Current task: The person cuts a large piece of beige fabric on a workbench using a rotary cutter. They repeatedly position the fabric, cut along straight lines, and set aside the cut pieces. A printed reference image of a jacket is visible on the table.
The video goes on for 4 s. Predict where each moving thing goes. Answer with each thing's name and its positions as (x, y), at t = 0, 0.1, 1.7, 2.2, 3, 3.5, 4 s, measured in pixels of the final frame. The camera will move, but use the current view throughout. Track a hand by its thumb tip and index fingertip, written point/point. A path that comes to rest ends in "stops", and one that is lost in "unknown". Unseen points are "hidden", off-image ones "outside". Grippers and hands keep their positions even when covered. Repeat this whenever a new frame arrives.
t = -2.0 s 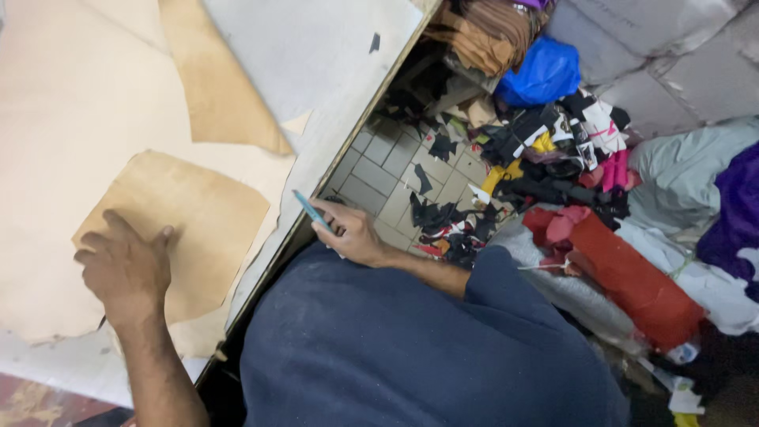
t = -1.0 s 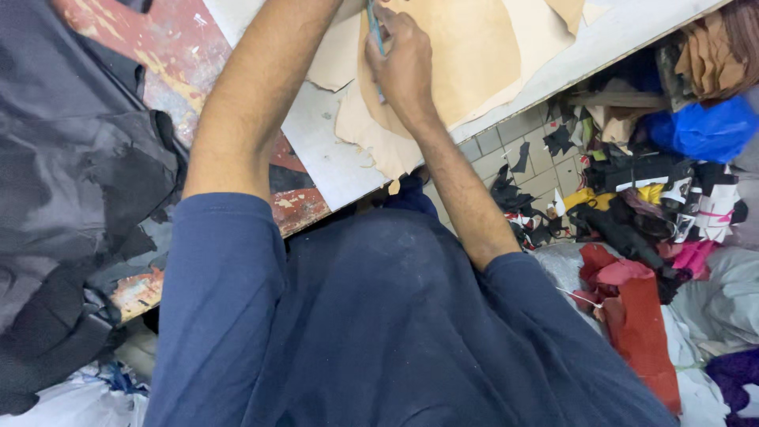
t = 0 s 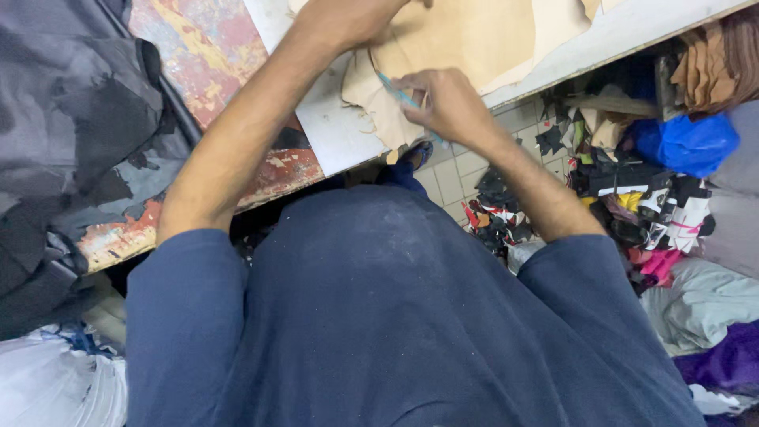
blue utility knife: (407, 101) (416, 103) (498, 98) (495, 103) (529, 42) (552, 3) (552, 19)
tan rounded leather panel: (468, 38) (468, 38) (468, 38) (468, 38) (468, 38) (477, 4) outside
right hand: (407, 108)/(397, 81) (412, 103)/(400, 78) (517, 95)/(506, 97) (516, 98)/(506, 97) (611, 72)/(595, 60) (549, 29)/(568, 14) (556, 29)/(564, 24)

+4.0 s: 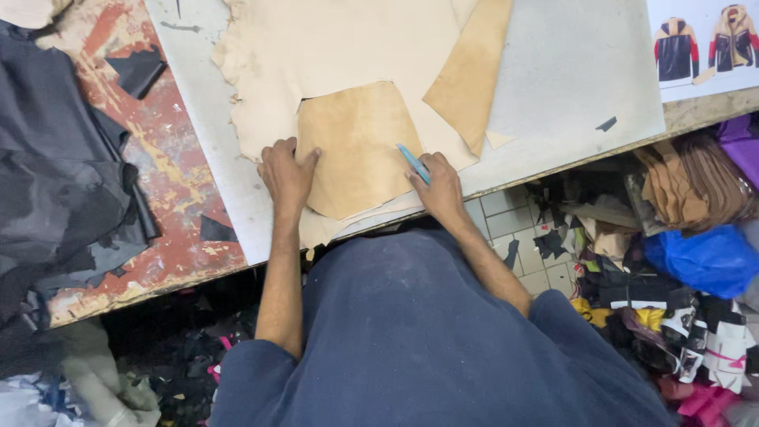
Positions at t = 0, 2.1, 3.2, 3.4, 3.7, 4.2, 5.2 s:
blue utility knife: (414, 164) (605, 64) (626, 68) stops
large beige leather hide: (350, 45) (350, 45) (420, 6) (395, 3) (430, 10) (436, 21) (386, 39)
tan rounded leather panel: (359, 148) hidden hidden outside stops
left hand: (319, 152)/(296, 144) outside (418, 18)/outside (375, 20)/outside outside (605, 136)/(624, 83) (260, 108)/(222, 105)
right hand: (410, 173)/(418, 168) (608, 77)/(624, 48) (464, 121)/(461, 91) (416, 107)/(414, 55) (504, 102)/(510, 61) (557, 112)/(556, 97) (562, 33)/(573, 13)

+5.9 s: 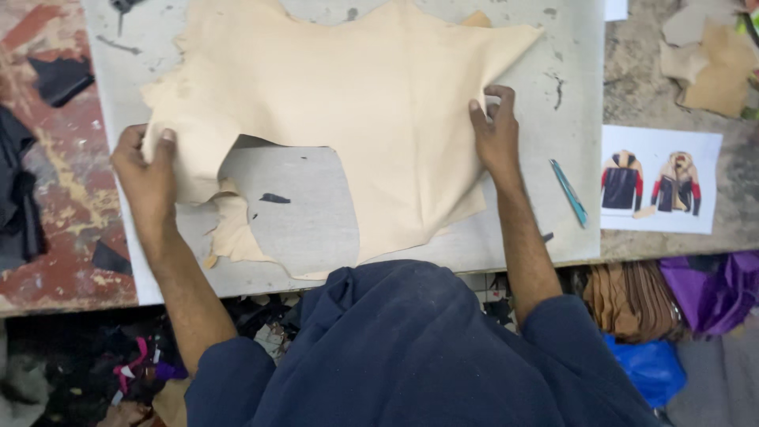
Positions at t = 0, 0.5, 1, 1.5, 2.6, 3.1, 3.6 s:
large beige leather hide: (332, 101) (315, 117) (201, 114) (106, 112) hidden hidden hidden
crumpled beige and tan leather piece: hidden outside outside outside outside (520, 115) (561, 63)
left hand: (168, 139)/(164, 132) (333, 178)/(317, 123) unknown
right hand: (474, 107)/(489, 92) (369, 178)/(349, 140) (404, 191)/(391, 171) (441, 175)/(442, 139) (655, 29)/outside outside outside

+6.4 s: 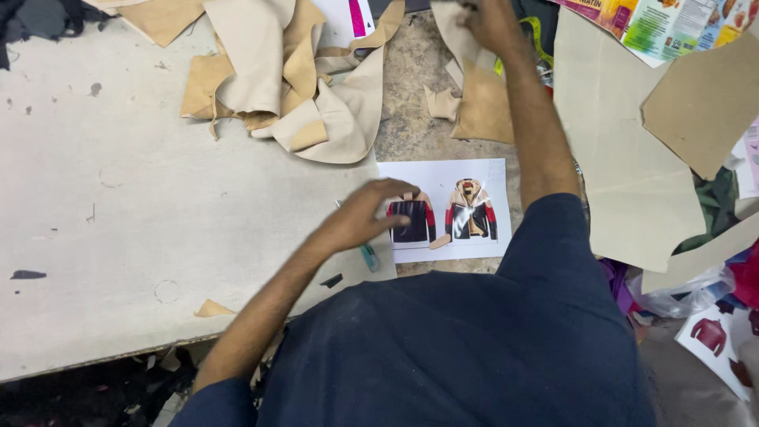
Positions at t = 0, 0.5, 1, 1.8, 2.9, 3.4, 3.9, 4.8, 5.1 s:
blue utility knife: (365, 249) (365, 249) (365, 249) (324, 218) (265, 249) (349, 239) (300, 280) (200, 293) (323, 281)
tapered beige leather piece: hidden (349, 157) (179, 291) (171, 297) (146, 311) (115, 336) (141, 316) (92, 350) (92, 350)
left hand: (405, 220)/(411, 185) (345, 113)/(328, 83) (104, 255)/(108, 245) (307, 337)/(289, 270) (196, 323)/(195, 312) (213, 320)/(199, 285) (264, 300)/(270, 256) (165, 307)/(178, 252) (165, 309)/(180, 254)

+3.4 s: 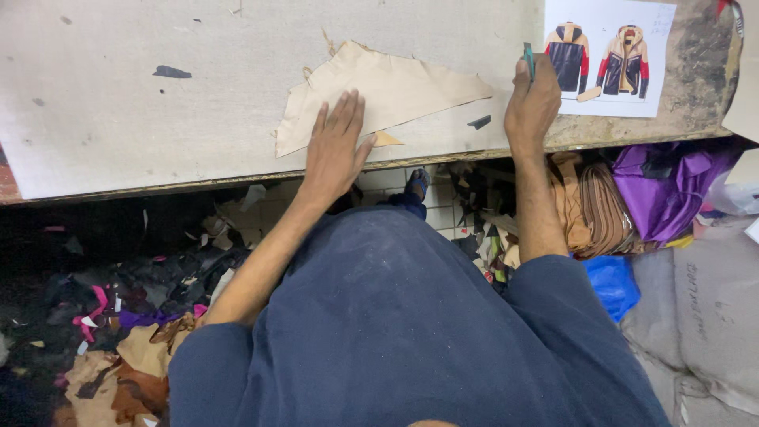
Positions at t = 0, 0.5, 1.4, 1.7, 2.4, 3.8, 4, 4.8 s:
blue utility knife: (530, 63) (494, 92) (364, 110) (482, 115) (414, 80) (451, 84) (446, 82) (428, 75)
thin beige leather trimming: hidden hidden hidden hidden hidden (365, 58) (365, 58) (392, 61)
left hand: (377, 139)/(360, 102) (419, 130)/(424, 85) (316, 128)/(339, 61) (320, 127)/(344, 62) (343, 83)/(349, 44) (443, 80)/(438, 75) (442, 76)/(439, 73) (361, 62)/(366, 41)
right hand: (518, 65)/(522, 64) (485, 89)/(491, 81) (350, 116)/(343, 107) (488, 114)/(478, 109) (387, 73)/(386, 69) (451, 85)/(455, 80) (445, 132)/(450, 124) (336, 133)/(335, 121)

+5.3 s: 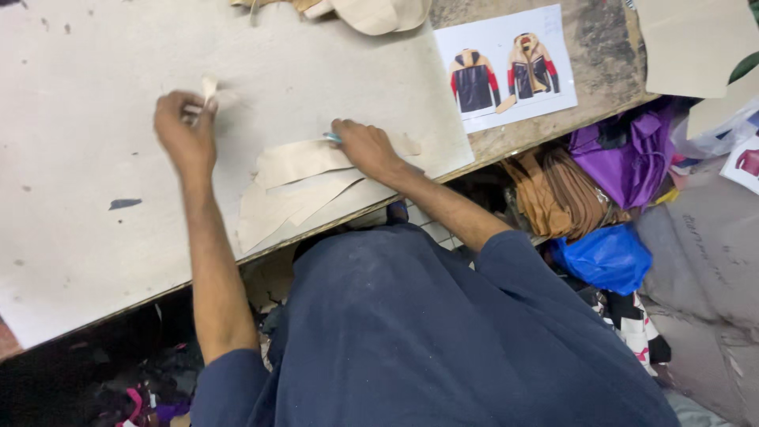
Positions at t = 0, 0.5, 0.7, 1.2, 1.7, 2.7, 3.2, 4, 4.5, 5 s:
blue utility knife: (333, 138) outside outside (473, 20) (356, 50) (281, 146) (296, 133) (150, 174) (218, 159) (235, 164)
tapered beige leather piece: (311, 159) outside stops
irregular tan leather scrap: hidden outside outside (441, 52) (276, 187) (213, 188) (242, 186) (202, 199) stops
forked beige leather offcut: (287, 208) (316, 174) (433, 121) hidden hidden hidden hidden hidden hidden hidden
left hand: (219, 112)/(207, 110) (303, 205)/(297, 199) (437, 163)/(442, 155) (434, 81)/(432, 7) (259, 191)/(250, 188) (216, 181)/(162, 177) (248, 156)/(173, 173) (154, 187)/(110, 182) (151, 177)/(134, 161) (158, 199)/(115, 170)
right hand: (332, 142)/(339, 129) outside outside (465, 29)/(447, 16) (350, 73)/(334, 61) (284, 166)/(286, 153) (296, 154)/(296, 133) (165, 167)/(143, 167) (242, 159)/(217, 153) (251, 166)/(238, 162)

